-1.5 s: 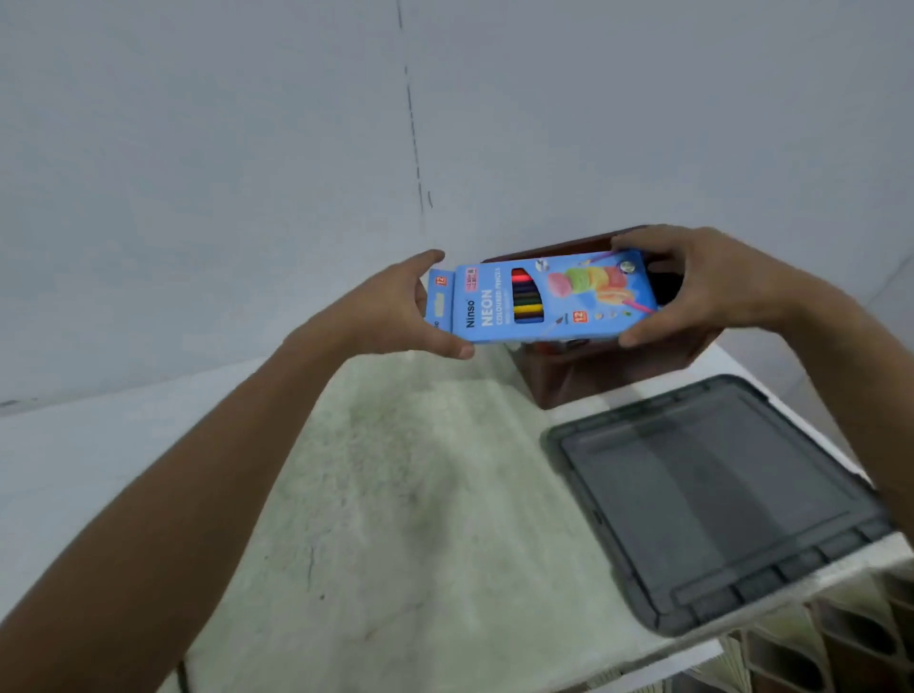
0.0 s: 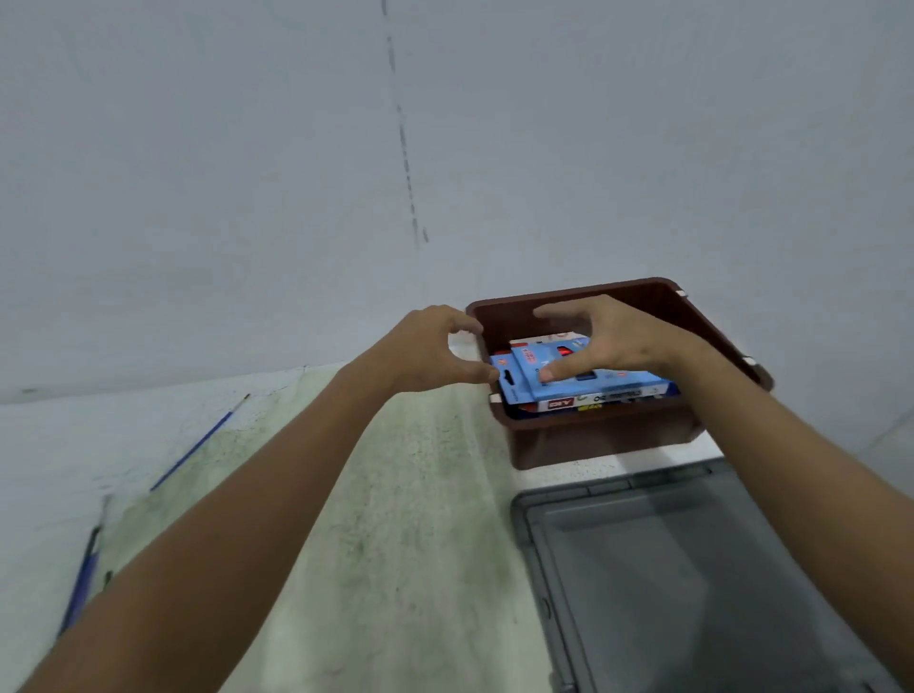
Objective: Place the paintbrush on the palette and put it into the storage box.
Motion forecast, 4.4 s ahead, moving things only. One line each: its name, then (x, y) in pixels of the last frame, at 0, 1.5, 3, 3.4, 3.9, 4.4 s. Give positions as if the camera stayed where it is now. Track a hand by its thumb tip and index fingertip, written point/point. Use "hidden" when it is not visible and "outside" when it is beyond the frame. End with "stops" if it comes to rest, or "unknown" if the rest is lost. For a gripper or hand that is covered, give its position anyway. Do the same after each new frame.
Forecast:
white paint palette: hidden outside (237, 554) stops
blue paintbrush: (199, 444) (199, 444) (199, 444) (200, 444) (189, 448) (90, 545)
black paintbrush: hidden outside outside outside (78, 637) outside
left hand: (498, 374)/(482, 328) outside (47, 623)/(69, 597) (57, 653)/(114, 620) (30, 601)/(52, 589) outside
right hand: (540, 378)/(533, 313) (26, 509)/(36, 470) (207, 455)/(197, 442) (231, 428)/(212, 423) (222, 439)/(215, 445) (114, 525)/(105, 507)

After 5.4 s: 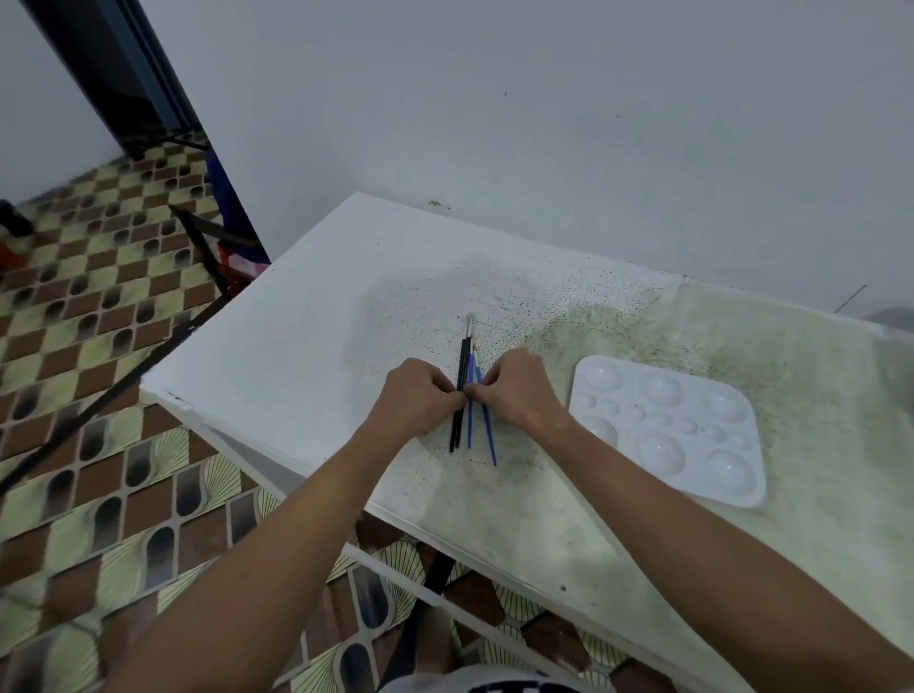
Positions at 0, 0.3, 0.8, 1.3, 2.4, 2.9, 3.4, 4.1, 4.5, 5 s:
white paint palette: (667, 427) (667, 427) (667, 427) (667, 427) (667, 427) (667, 427) (667, 427) (670, 428) (671, 428) (795, 408)
blue paintbrush: (486, 412) (497, 402) (495, 399) (527, 385) (689, 405) (680, 428) (692, 409) (682, 409) (678, 409) (809, 392)
blue paintbrush: (471, 397) (490, 395) (492, 396) (524, 386) (687, 417) (680, 431) (693, 412) (691, 414) (684, 414) (816, 397)
black paintbrush: (458, 391) (446, 384) (446, 381) (459, 385) (642, 426) (664, 428) (677, 416) (668, 421) (663, 419) (783, 399)
black paintbrush: (463, 387) (453, 382) (448, 380) (462, 385) (666, 429) (677, 429) (689, 415) (680, 420) (675, 418) (800, 399)
left hand: (464, 390)/(457, 394) (453, 395)/(439, 387) (451, 391)/(436, 392) (467, 386)/(462, 388) (624, 394)/(631, 367) (634, 397)/(648, 396) (641, 405)/(648, 397) (613, 402)/(618, 376) (607, 411)/(611, 384) (701, 382)/(705, 359)
right hand: (466, 384)/(490, 401) (483, 391)/(501, 390) (491, 389)/(497, 388) (512, 371)/(507, 371) (653, 446)/(697, 450) (670, 448)/(662, 424) (719, 431)/(704, 419) (741, 443)/(742, 405) (737, 444)/(730, 414) (880, 432)/(871, 402)

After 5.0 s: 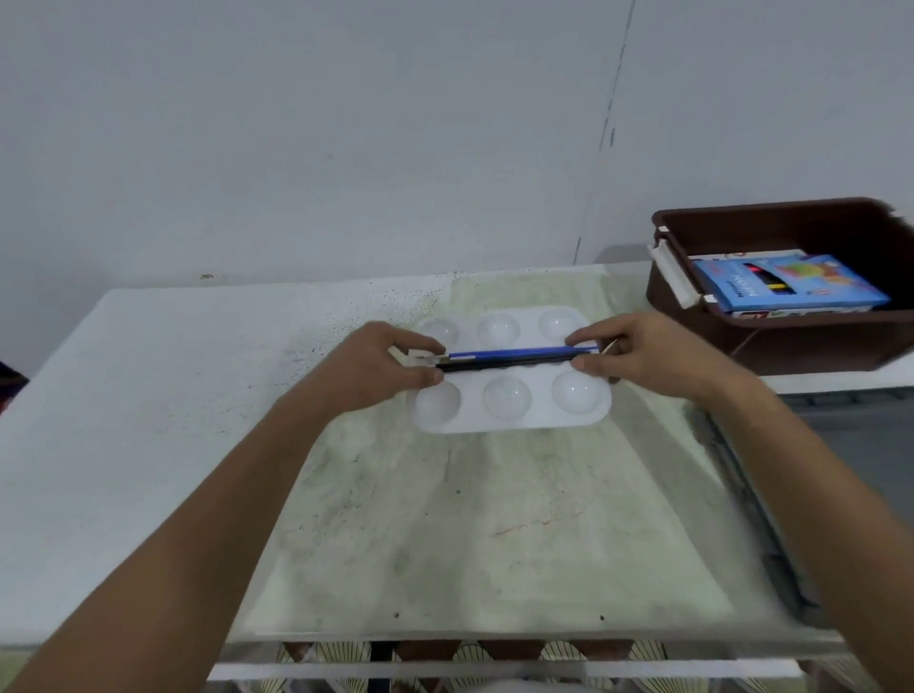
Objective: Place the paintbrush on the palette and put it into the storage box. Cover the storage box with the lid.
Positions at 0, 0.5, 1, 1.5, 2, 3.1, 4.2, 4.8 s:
white paint palette: (508, 369) (841, 240) (846, 252) (835, 265) (837, 264) outside stops
blue paintbrush: (511, 353) (812, 225) (813, 244) (802, 259) (798, 257) (871, 258) stops
blue paintbrush: (514, 356) (816, 229) (818, 246) (806, 261) (802, 259) (878, 260) stops
black paintbrush: (500, 364) (801, 236) (805, 253) (794, 267) (790, 266) (860, 266) stops
black paintbrush: (504, 361) (806, 233) (810, 250) (799, 265) (795, 263) (866, 265) stops
gray storage box lid: (835, 472) (835, 472) (835, 472) (835, 472) (835, 472) (835, 472) outside outside
left hand: (444, 373)/(446, 351) (728, 240)/(727, 224) (752, 261)/(746, 246) (742, 271)/(729, 269) (750, 268)/(734, 258) (862, 338)/(834, 312) (846, 374)/(787, 228) (849, 67)/(745, 135)
right hand: (574, 362)/(563, 341) (905, 239)/(884, 226) (886, 253)/(868, 243) (861, 266)/(839, 253) (856, 263)/(837, 252) outside outside outside

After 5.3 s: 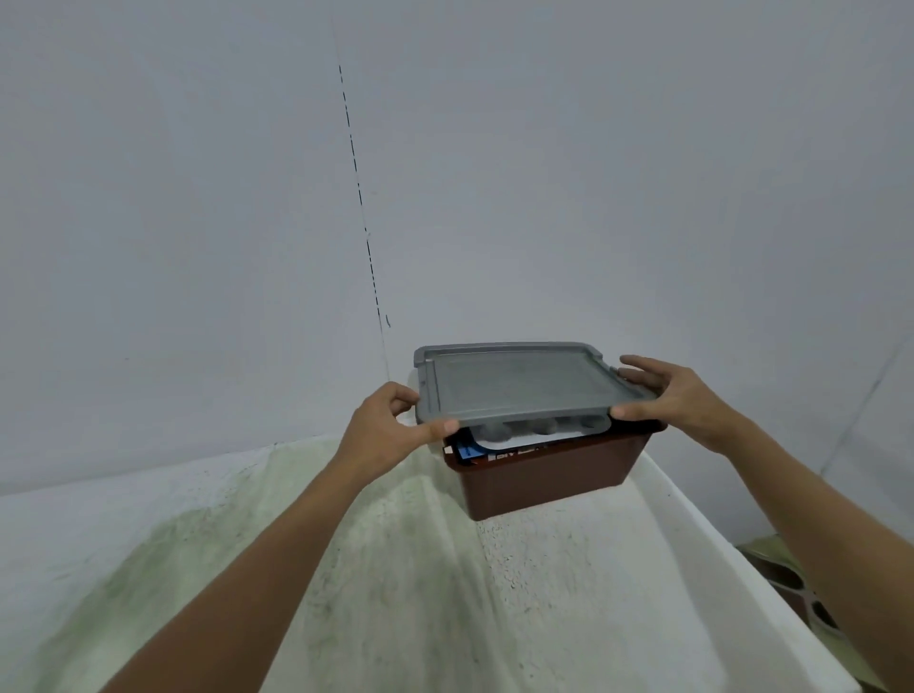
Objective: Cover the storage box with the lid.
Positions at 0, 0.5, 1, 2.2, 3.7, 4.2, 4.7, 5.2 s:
gray storage box lid: (531, 381) (536, 403) (536, 406) (537, 406) (235, 507) (86, 568) (108, 510) (137, 450)
brown storage box: (546, 450) (546, 450) (546, 450) (546, 450) (145, 609) outside outside (57, 522)
left hand: (460, 426)/(421, 402) (486, 466)/(448, 441) (495, 417)/(459, 379) (452, 434)/(444, 452) (59, 628)/(42, 543) outside outside outside
right hand: (616, 420)/(613, 359) (629, 425)/(627, 382) (597, 399)/(606, 367) (631, 393)/(628, 376) (215, 609)/(318, 480) outside/(185, 557) (72, 598)/(172, 511) (120, 507)/(199, 448)

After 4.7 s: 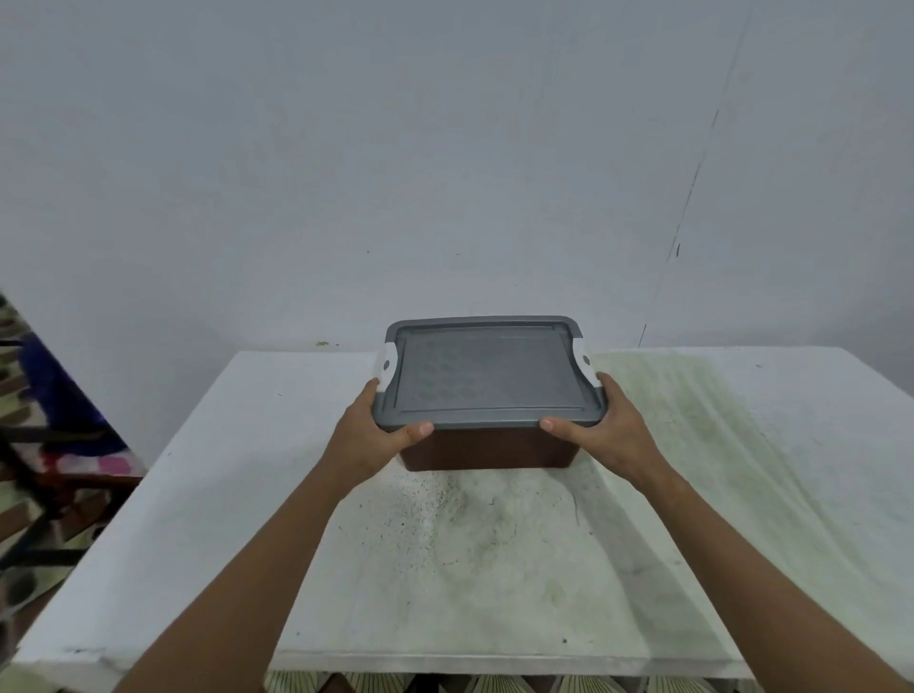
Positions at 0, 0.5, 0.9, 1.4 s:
gray storage box lid: (488, 372) (486, 328) (481, 320) (481, 321)
brown storage box: (488, 419) (486, 371) (481, 361) (480, 362)
left hand: (432, 424)/(380, 376) (438, 371)/(392, 337) (433, 362)/(390, 329) (435, 358)/(398, 344)
right hand: (543, 422)/(581, 377) (532, 368)/(566, 335) (528, 360)/(564, 328) (518, 354)/(563, 339)

